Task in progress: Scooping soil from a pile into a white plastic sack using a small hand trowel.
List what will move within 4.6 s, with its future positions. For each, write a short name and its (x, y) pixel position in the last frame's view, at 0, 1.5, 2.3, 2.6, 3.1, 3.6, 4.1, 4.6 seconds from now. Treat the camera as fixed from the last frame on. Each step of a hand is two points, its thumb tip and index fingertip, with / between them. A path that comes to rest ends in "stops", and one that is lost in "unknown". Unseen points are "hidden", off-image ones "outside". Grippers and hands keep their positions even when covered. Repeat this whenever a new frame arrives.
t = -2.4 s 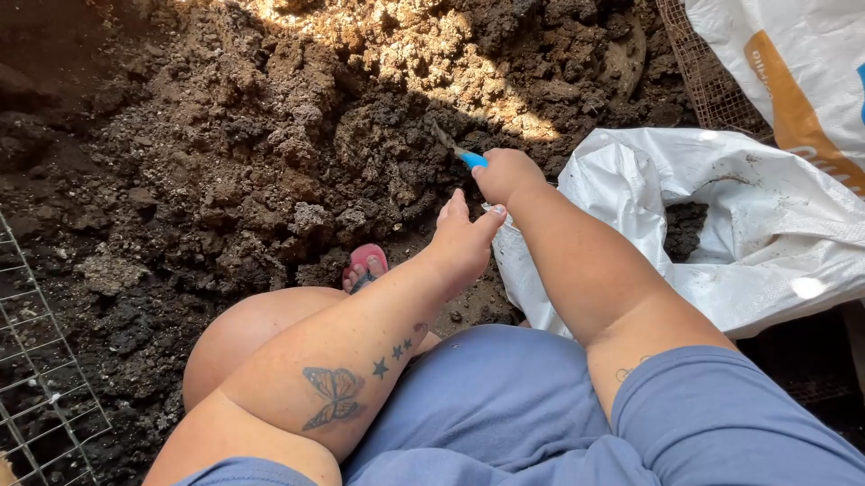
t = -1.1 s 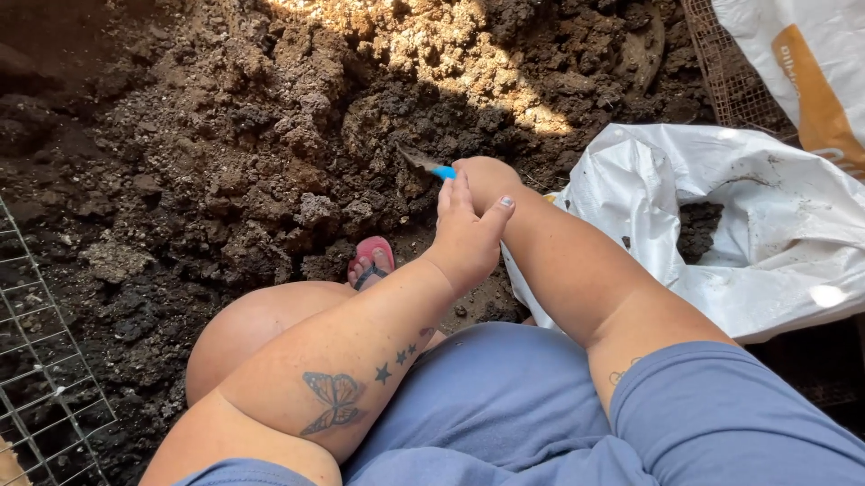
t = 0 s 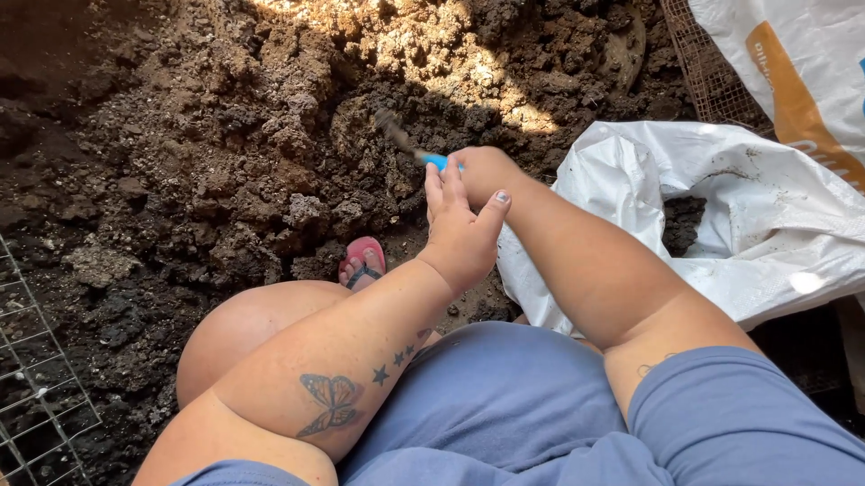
small hand trowel with blue handle: (419, 154) (481, 199) (493, 152) (503, 143) (520, 117) (530, 83) (436, 183) (464, 160)
left hand: (504, 193)/(450, 160) (510, 222)/(467, 201) (514, 226)/(472, 201) (514, 226)/(473, 202) (514, 225)/(473, 200) (514, 226)/(471, 201) (510, 214)/(463, 187) (510, 216)/(470, 194)
right hand: (444, 182)/(443, 172) (496, 221)/(505, 217) (510, 163)/(519, 152) (526, 151)/(535, 141) (538, 135)/(543, 131) (556, 103)/(551, 105) (467, 194)/(472, 187) (476, 174)/(488, 171)

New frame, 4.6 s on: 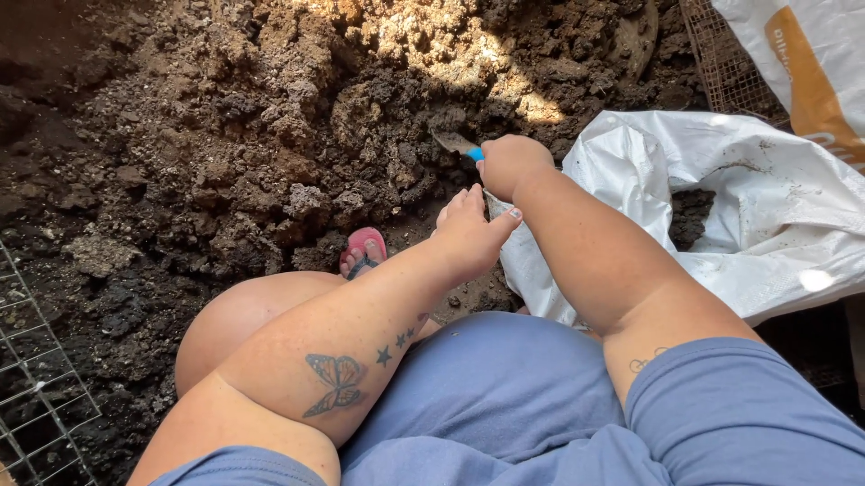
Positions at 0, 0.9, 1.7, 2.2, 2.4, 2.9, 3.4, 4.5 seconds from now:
small hand trowel with blue handle: (468, 150) (458, 148) (484, 136) (532, 113) (544, 119) (506, 137) (415, 153) (545, 117)
left hand: (514, 209)/(473, 186) (518, 208)/(460, 174) (519, 208)/(470, 176) (521, 211)/(472, 179) (520, 213)/(473, 181) (521, 225)/(479, 196) (511, 196)/(457, 161) (517, 223)/(474, 194)
right hand: (480, 164)/(492, 161) (480, 165)/(489, 152) (498, 147)/(506, 137) (560, 126)/(559, 125) (575, 132)/(572, 146) (531, 161)/(541, 149) (445, 168)/(448, 165) (573, 136)/(569, 142)

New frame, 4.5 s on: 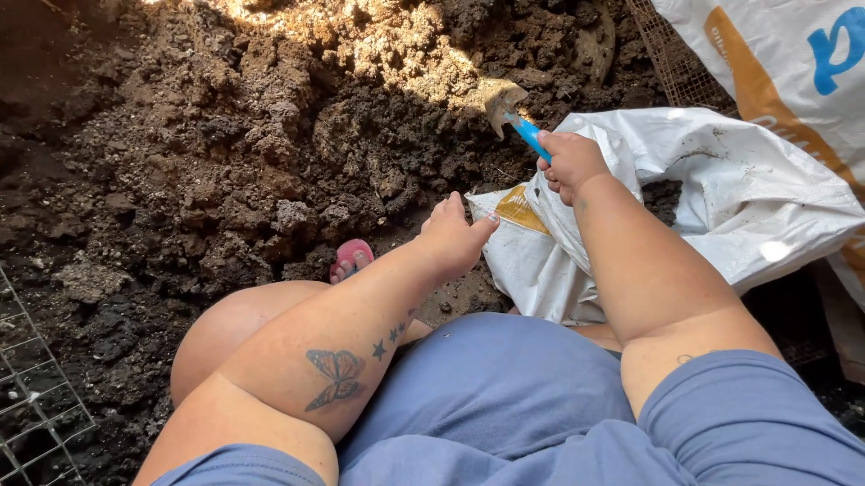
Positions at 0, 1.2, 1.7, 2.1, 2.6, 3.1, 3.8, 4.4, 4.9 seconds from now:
small hand trowel with blue handle: (514, 119) (466, 155) (468, 130) (462, 24) (475, 125) (480, 113) (456, 192) (468, 208) (471, 174)
right hand: (541, 135)/(539, 141) (482, 187)/(489, 203) (478, 167)/(490, 177) (469, 83)/(471, 90) (479, 161)/(493, 171) (486, 160)/(499, 167) (463, 212)/(487, 214) (489, 231)/(499, 222) (479, 200)/(489, 185)

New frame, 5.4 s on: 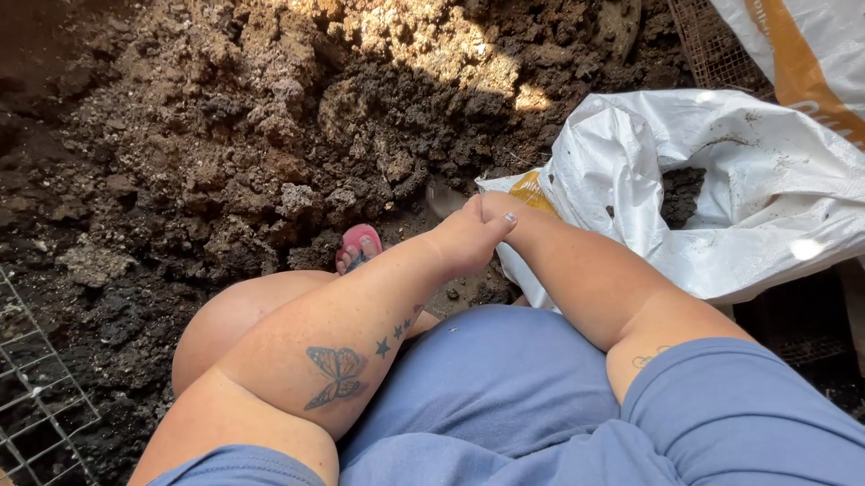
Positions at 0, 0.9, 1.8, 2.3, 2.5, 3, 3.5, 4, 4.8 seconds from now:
small hand trowel with blue handle: (453, 204) (487, 142) (474, 140) (489, 143) (484, 147) (468, 175) (449, 173) (389, 153) (343, 55)
left hand: (520, 214)/(478, 199) (513, 220)/(474, 201) (516, 218)/(475, 201) (510, 211)/(470, 197) (502, 199)/(465, 198) (497, 201)/(482, 185) (460, 180)/(456, 174) (405, 175)/(391, 167) (352, 103)/(326, 71)
right hand: (485, 216)/(489, 213) (491, 166)/(498, 155) (481, 151)/(491, 143) (495, 170)/(508, 151) (493, 178)/(506, 158) (478, 205)/(474, 191) (448, 242)/(461, 187) (469, 233)/(484, 184) (478, 237)/(485, 197)

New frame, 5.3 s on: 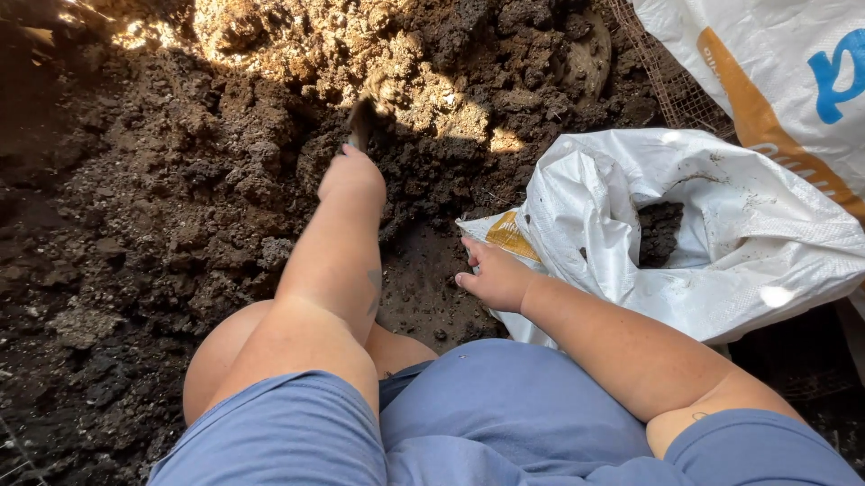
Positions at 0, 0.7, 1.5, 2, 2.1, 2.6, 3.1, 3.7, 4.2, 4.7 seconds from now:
small hand trowel with blue handle: (357, 139) (399, 192) (437, 189) (402, 136) (392, 149) (426, 161) (412, 182) (424, 182) (448, 165) (449, 195)
left hand: (367, 191)/(343, 151) (404, 210)/(400, 217) (435, 270)/(439, 258) (439, 280)/(444, 278) (443, 275)/(442, 277) (434, 282)/(447, 279) (441, 283)/(453, 277) (436, 281)/(454, 280) (428, 284)/(451, 279) (427, 288)/(451, 281)
right hand: (458, 278)/(465, 241) (432, 236)/(434, 230) (444, 225)/(444, 225) (428, 180)/(435, 163) (423, 183)/(429, 164) (451, 190)/(460, 172) (443, 212)/(438, 184) (457, 200)/(443, 179) (485, 182)/(468, 161) (480, 221)/(484, 215)

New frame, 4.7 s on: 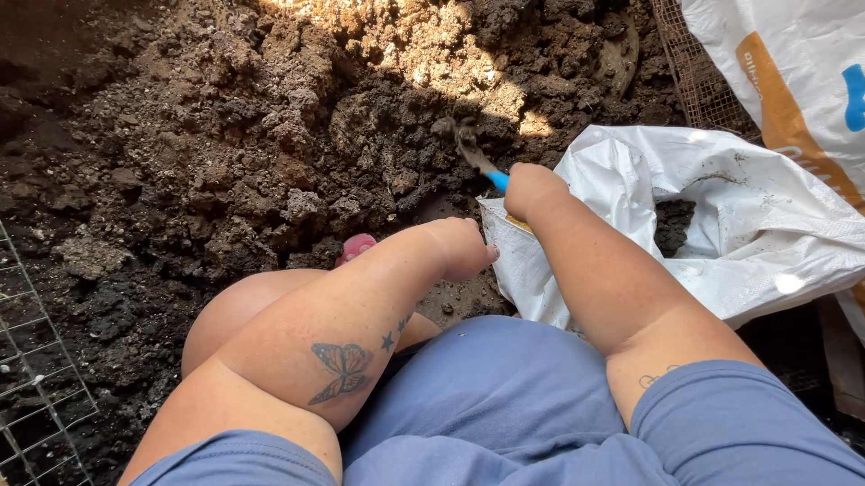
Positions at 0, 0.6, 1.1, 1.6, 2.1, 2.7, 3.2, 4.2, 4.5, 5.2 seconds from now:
small hand trowel with blue handle: (487, 169) (481, 162) (467, 145) (481, 144) (505, 169) (484, 183) (496, 157) (509, 153) (507, 153) (498, 151)
left hand: (463, 255)/(482, 252) (465, 258)/(480, 255) (491, 246)/(466, 242) (483, 253)/(479, 248) (520, 206)/(473, 203) (510, 215)/(466, 217) (513, 219)/(473, 204) (505, 209)/(461, 202) (509, 213)/(470, 200) (517, 214)/(479, 203)
right hand: (516, 197)/(518, 192) (495, 188)/(502, 190) (481, 171)/(487, 165) (490, 174)/(501, 155) (517, 198)/(525, 177) (493, 214)/(502, 189) (510, 181)/(511, 164) (521, 183)/(528, 164) (518, 177)/(525, 161) (505, 166)/(515, 159)

